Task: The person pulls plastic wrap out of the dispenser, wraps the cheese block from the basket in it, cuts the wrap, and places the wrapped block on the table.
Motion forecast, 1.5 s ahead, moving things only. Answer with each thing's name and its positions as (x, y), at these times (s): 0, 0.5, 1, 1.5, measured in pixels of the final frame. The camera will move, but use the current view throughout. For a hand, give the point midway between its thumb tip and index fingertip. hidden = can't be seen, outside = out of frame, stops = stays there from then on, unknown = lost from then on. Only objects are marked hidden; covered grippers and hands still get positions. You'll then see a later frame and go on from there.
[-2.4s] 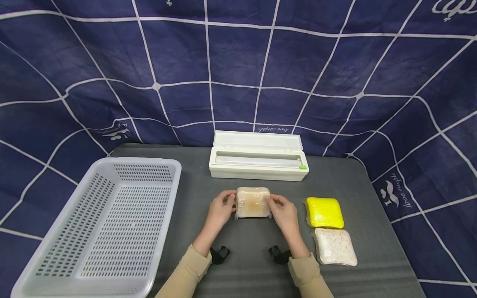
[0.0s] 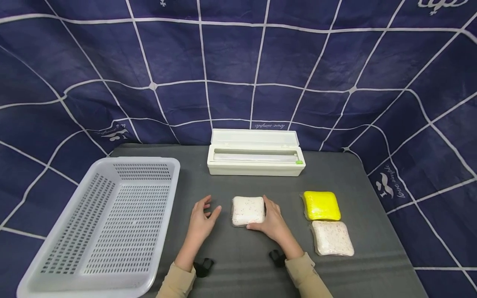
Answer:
plastic-wrapped white speckled block: (248, 211) (261, 219) (341, 268) (346, 278)
right hand: (254, 213) (267, 219) (349, 272) (355, 282)

